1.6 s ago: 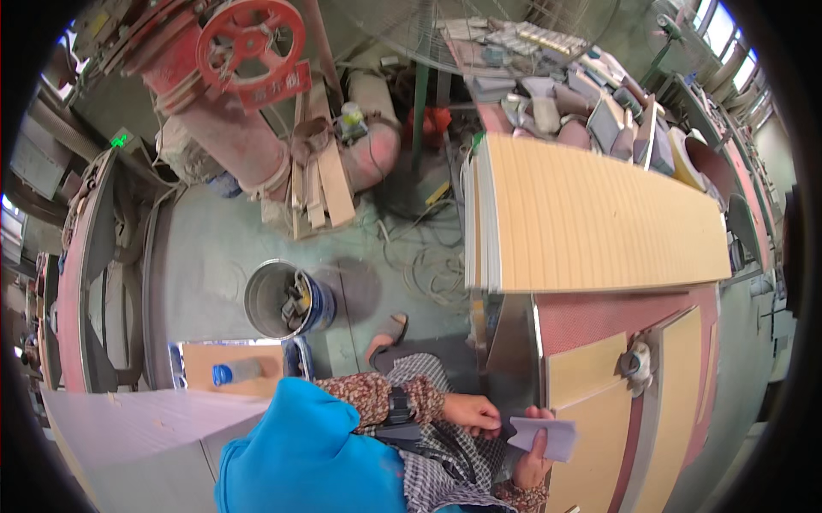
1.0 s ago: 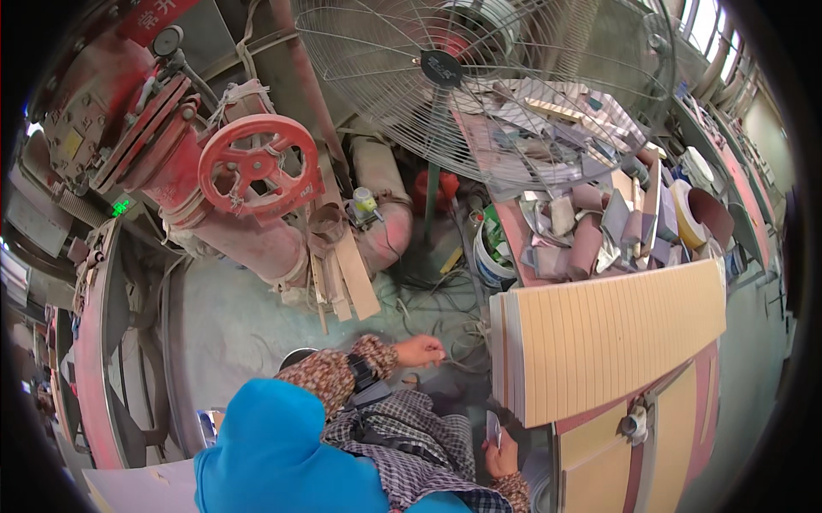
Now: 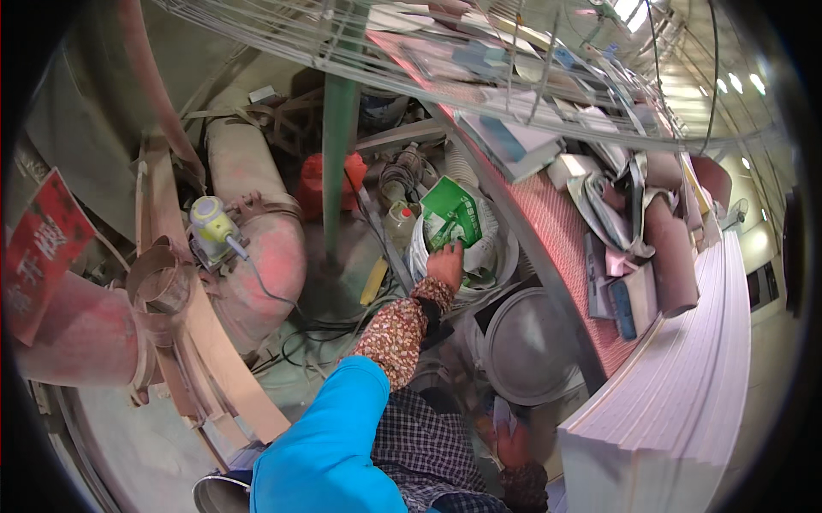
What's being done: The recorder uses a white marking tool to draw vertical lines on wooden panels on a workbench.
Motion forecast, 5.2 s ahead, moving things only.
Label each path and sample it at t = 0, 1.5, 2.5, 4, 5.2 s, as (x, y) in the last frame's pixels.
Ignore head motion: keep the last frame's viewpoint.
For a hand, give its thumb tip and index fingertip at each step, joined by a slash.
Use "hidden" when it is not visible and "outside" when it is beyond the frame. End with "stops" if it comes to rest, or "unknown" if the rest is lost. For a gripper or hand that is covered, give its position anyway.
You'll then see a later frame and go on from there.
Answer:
green and white plastic bag: (452, 218) (437, 235) (455, 223) (445, 244) hidden
round grey bucket lid: (533, 346) (533, 346) (533, 346) (512, 328) (467, 238)
left hand: (456, 266)/(457, 244) (477, 256)/(490, 239) (470, 259)/(473, 247) (459, 250)/(458, 241) (422, 220)/(415, 212)
right hand: (500, 424)/(494, 416) (464, 244)/(469, 240) (466, 272)/(470, 267) (518, 382)/(510, 378) (467, 298)/(483, 296)

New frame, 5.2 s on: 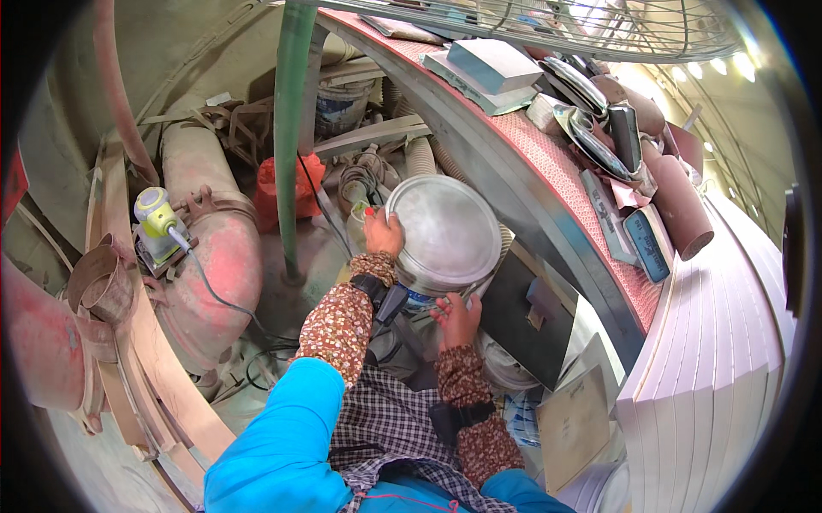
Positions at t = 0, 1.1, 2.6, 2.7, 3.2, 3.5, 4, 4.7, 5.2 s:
folded white sandpaper: hidden hidden (672, 512) (664, 512) (663, 512) (666, 511) outside outside hidden
left hand: (393, 217)/(384, 209) (433, 270)/(432, 247) outside unknown
right hand: (450, 295)/(467, 293) (508, 437)/(508, 430) outside outside outside outside outside outside unknown

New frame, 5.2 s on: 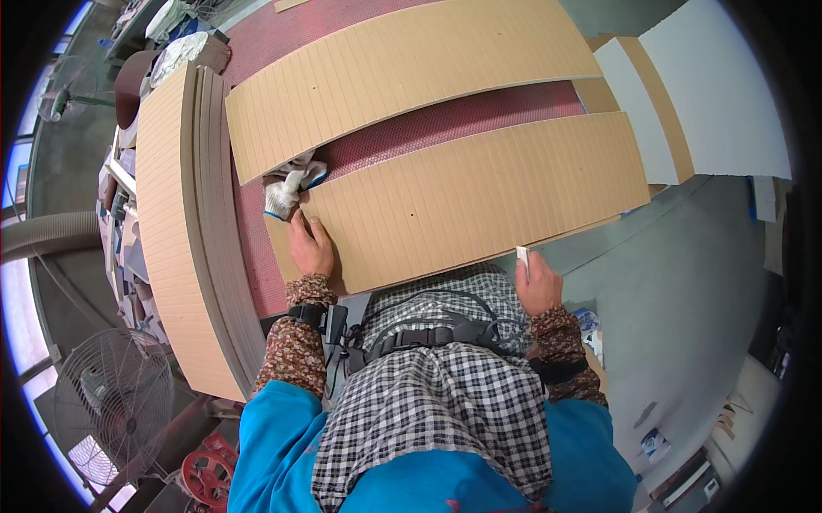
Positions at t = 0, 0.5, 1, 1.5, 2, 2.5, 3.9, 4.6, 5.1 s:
folded white sandpaper: (523, 258) (532, 254) (511, 258) (512, 255) (489, 159) (495, 180) (466, 134) (501, 292) (489, 263)
right hand: (520, 262)/(529, 265) (528, 260)/(538, 264) (509, 268)/(518, 267) (508, 266)/(517, 267) (489, 167)/(497, 169) (494, 191)/(503, 191) (464, 142)/(474, 143) (496, 299)/(505, 300) (484, 269)/(494, 271)

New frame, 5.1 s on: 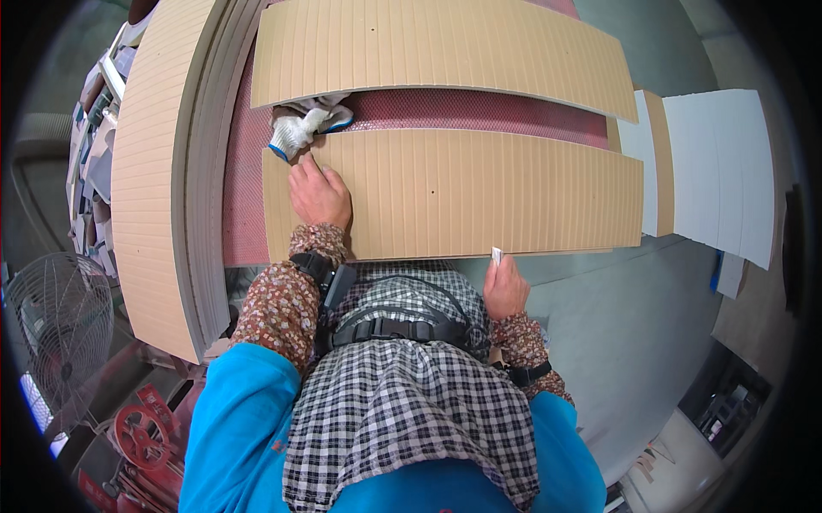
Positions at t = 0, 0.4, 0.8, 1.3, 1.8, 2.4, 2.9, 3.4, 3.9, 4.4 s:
folded white sandpaper: (497, 256) (495, 135) (498, 178) (494, 261) (489, 217) (490, 170) (487, 268) (478, 243) (475, 118) (475, 271)
right hand: (492, 261)/(500, 265) (494, 144)/(502, 149) (496, 187)/(504, 191) (489, 268)/(496, 273) (485, 225)/(494, 229) (487, 178)/(497, 181) (480, 275)/(489, 279) (474, 253)/(483, 257) (472, 125)/(482, 131) (471, 278)/(479, 280)

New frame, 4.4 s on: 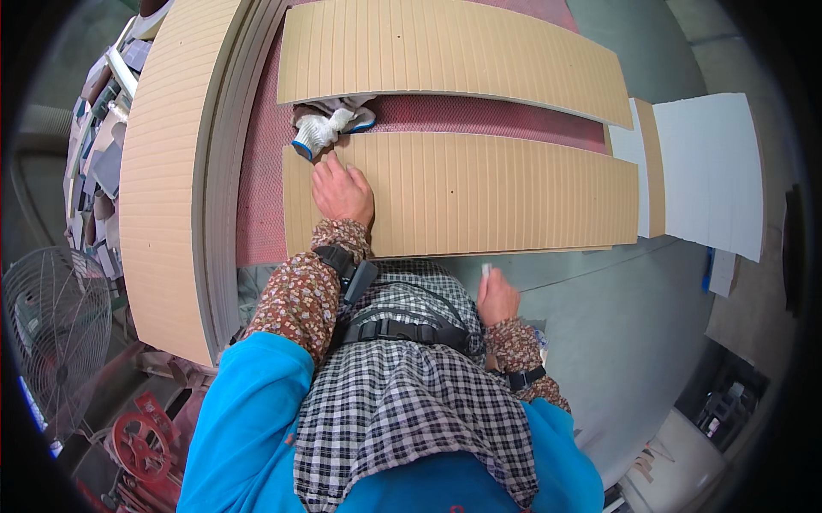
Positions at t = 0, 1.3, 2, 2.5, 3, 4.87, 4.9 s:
folded white sandpaper: (487, 271) (480, 129) (479, 262) (475, 216) (473, 126) (467, 191) (469, 205)
right hand: (483, 277)/(491, 279) (478, 135)/(487, 141) (474, 269)/(483, 274) (471, 226)/(480, 228) (470, 132)/(479, 138) (465, 197)/(474, 199) (465, 214)/(473, 216)

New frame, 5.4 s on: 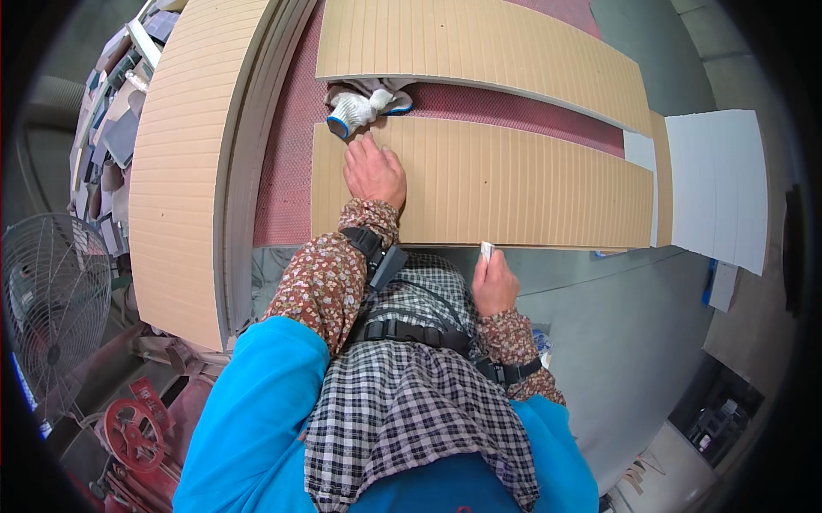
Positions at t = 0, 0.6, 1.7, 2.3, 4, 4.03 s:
folded white sandpaper: (487, 251) (485, 183) (481, 260) (477, 220) (466, 250) (466, 245)
left hand: (384, 150)/(366, 134) (378, 169)/(367, 137) stops
right hand: (481, 259)/(490, 263) (482, 193)/(490, 196) (474, 267)/(483, 272) (473, 230)/(482, 232) (462, 257)/(471, 261) (463, 251)/(471, 254)

